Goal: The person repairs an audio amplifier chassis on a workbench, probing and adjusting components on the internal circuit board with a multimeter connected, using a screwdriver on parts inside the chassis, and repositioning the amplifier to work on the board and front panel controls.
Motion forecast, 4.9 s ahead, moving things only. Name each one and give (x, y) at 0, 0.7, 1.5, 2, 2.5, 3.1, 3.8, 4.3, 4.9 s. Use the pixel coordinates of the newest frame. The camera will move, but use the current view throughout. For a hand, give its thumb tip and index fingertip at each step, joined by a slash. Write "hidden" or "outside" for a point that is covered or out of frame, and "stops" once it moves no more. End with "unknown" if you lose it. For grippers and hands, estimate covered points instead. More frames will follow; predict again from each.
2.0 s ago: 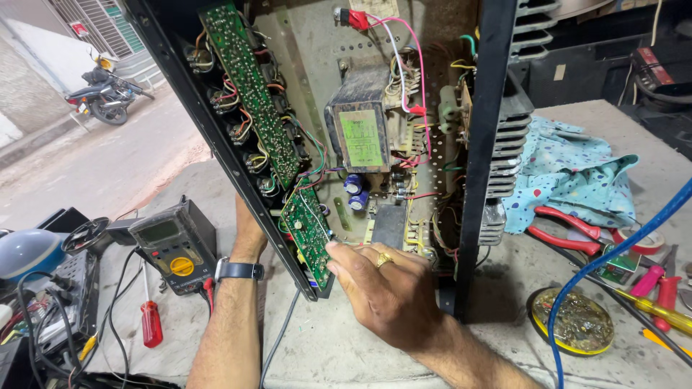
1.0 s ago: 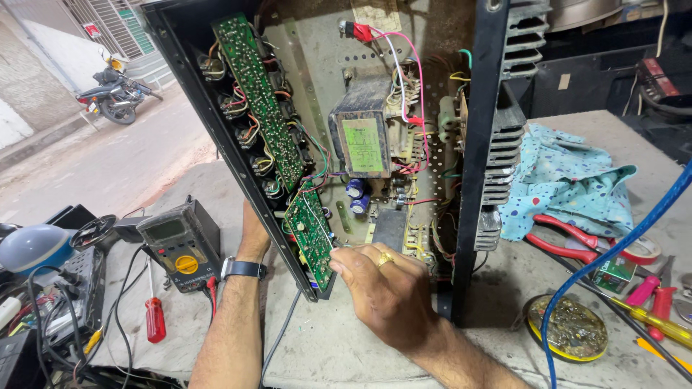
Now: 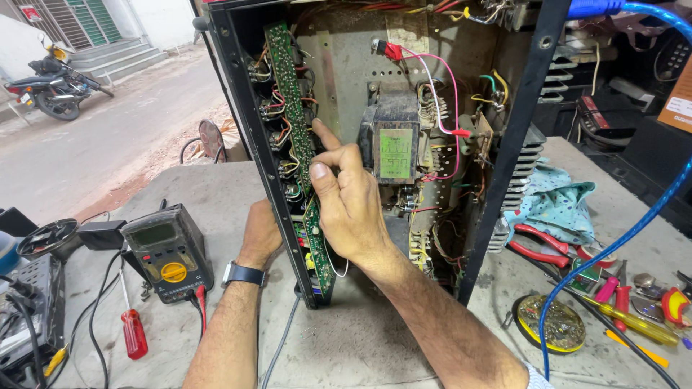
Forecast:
yellow-handled screwdriver: (627, 320) (627, 320) (627, 320) (627, 320) (627, 320) (627, 320) (627, 320) (627, 320) (610, 304)
thin white wire: (333, 268) (332, 270) hidden hidden hidden (363, 308) (324, 299) stops
long narrow green circuit board: (292, 106) (289, 106) (281, 104) (306, 137) stops
left hand: (299, 208)/(296, 205) (310, 221)/(303, 209) (306, 218)/(298, 195) (296, 213)/(290, 186) (290, 215)/(286, 214) (292, 213)/(287, 213) (234, 211)/(246, 213) unknown
right hand: (316, 164)/(322, 162) (316, 159)/(322, 156) (312, 169)/(317, 159) (297, 245)/(301, 236) (324, 244)/(325, 242) (446, 378)/(451, 371) (434, 381)/(449, 339) outside (632, 309)/(650, 305)

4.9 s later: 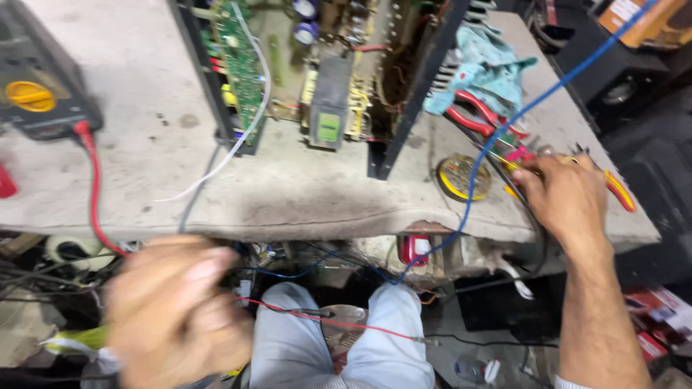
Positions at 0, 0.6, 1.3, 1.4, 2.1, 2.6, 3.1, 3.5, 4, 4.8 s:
yellow-handled screwdriver: (508, 165) (324, 62) (321, 15) (327, 24) outside outside outside outside outside outside
left hand: (228, 262)/(210, 249) (293, 36)/(318, 39) outside/(316, 9) (290, 1)/(321, 15) outside outside outside outside outside outside
right hand: (522, 172)/(536, 169) (346, 87)/(342, 53) (350, 33)/(355, 23) (361, 45)/(369, 29) (338, 1)/outside outside outside outside/(365, 6) outside/(361, 3) outside

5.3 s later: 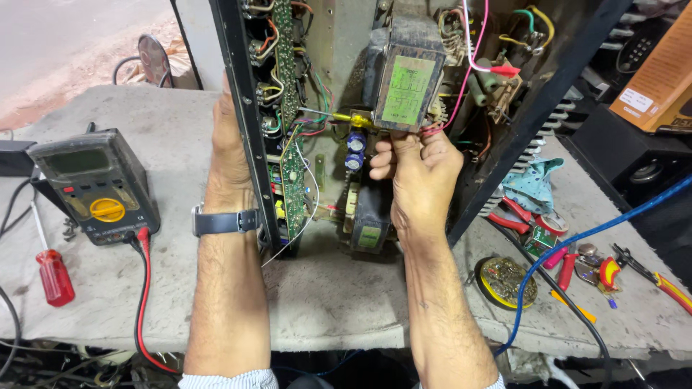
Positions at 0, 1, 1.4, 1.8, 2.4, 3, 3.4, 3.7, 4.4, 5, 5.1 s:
yellow-handled screwdriver: (359, 121) (385, 131) (374, 124) (340, 112) (342, 118) (382, 129) (384, 129) (377, 127) (382, 123) (385, 125) (349, 113)
left hand: (220, 73)/(265, 53) (374, 146)/(375, 118) (367, 146)/(364, 124) (373, 142)/(366, 120) (375, 145)/(374, 126) (370, 144)/(372, 125) (375, 146)/(372, 128) (374, 144)/(373, 129) (377, 145)/(376, 135) (375, 140)/(372, 126) (372, 140)/(370, 125)
right hand: (398, 123)/(391, 120) (395, 130)/(396, 117) (392, 134)/(414, 122) (406, 129)/(409, 123) (405, 127)/(409, 125) (398, 134)/(402, 122) (401, 135)/(400, 122) (408, 128)/(406, 132) (408, 135)/(405, 118) (413, 127)/(412, 122) (407, 129)/(407, 118)

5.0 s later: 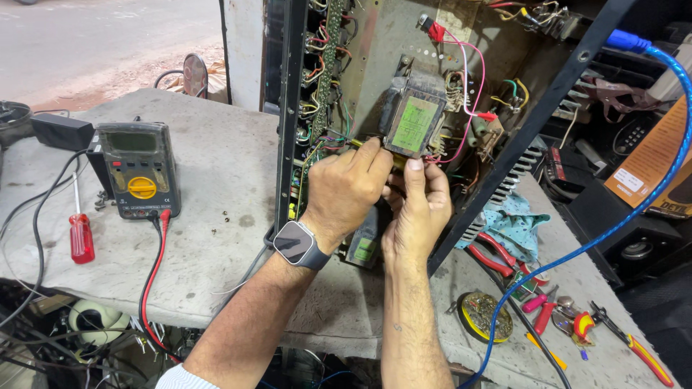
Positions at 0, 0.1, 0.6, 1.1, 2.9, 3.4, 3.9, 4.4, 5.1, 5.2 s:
yellow-handled screwdriver: (391, 158) (363, 143) (365, 143) (388, 157) (392, 193) (442, 294) outside (537, 314) (529, 320) (529, 320)
left hand: (381, 168)/(380, 156) (379, 168)/(379, 155) (384, 174)/(382, 157) (357, 148)/(354, 142) unknown
right hand: (415, 163)/(415, 160) (410, 164)/(411, 156) (410, 166)/(411, 155) (409, 167)/(408, 159) (416, 219)/(418, 202) (477, 339)/(484, 310) outside (546, 333)/(562, 329) (370, 343)/(378, 339) (278, 325)/(284, 304)

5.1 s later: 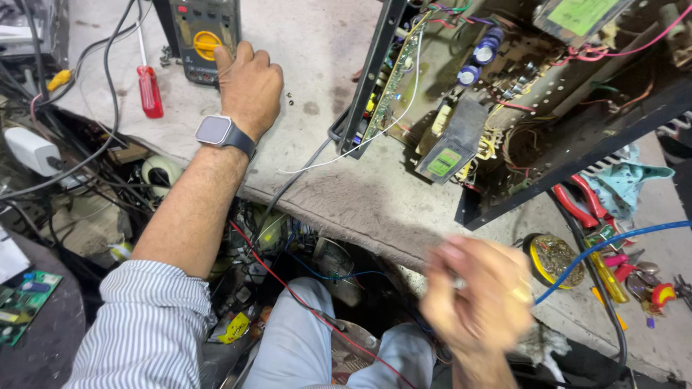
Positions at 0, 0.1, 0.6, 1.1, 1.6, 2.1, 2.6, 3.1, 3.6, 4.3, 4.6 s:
thin white wire: (384, 130) (384, 130) (387, 136) (366, 140) (357, 145) stops
left hand: (265, 85)/(269, 85) (265, 86)/(269, 85) (280, 80)/(272, 84) (267, 34)/(267, 23) outside outside outside outside outside unknown
right hand: (435, 254)/(449, 252) (344, 216)/(357, 196) (292, 180)/(298, 172) (417, 110)/(420, 96) (416, 18)/(434, 32) (416, 13)/(425, 26) (417, 13)/(427, 22) (427, 12)/outside (409, 19)/outside (410, 18)/(459, 20) (413, 19)/(471, 24)

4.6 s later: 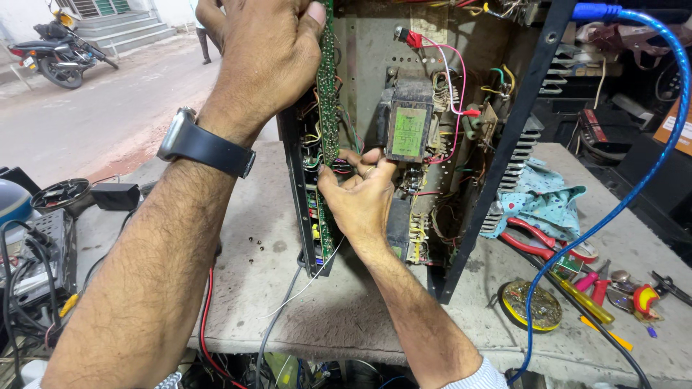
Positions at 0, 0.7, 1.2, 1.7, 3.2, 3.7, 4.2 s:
long narrow green circuit board: (328, 84) (338, 81) (348, 98) (355, 112) (337, 107) (338, 141) (338, 79)
left hand: (309, 19)/(311, 17) (336, 15)/(331, 6) outside outside unknown
right hand: (324, 169)/(364, 158) (336, 167)/(365, 157) (348, 167)/(372, 154) (356, 170)/(379, 158) (337, 162)/(375, 157) (334, 166)/(372, 164) (332, 162)/(368, 157)

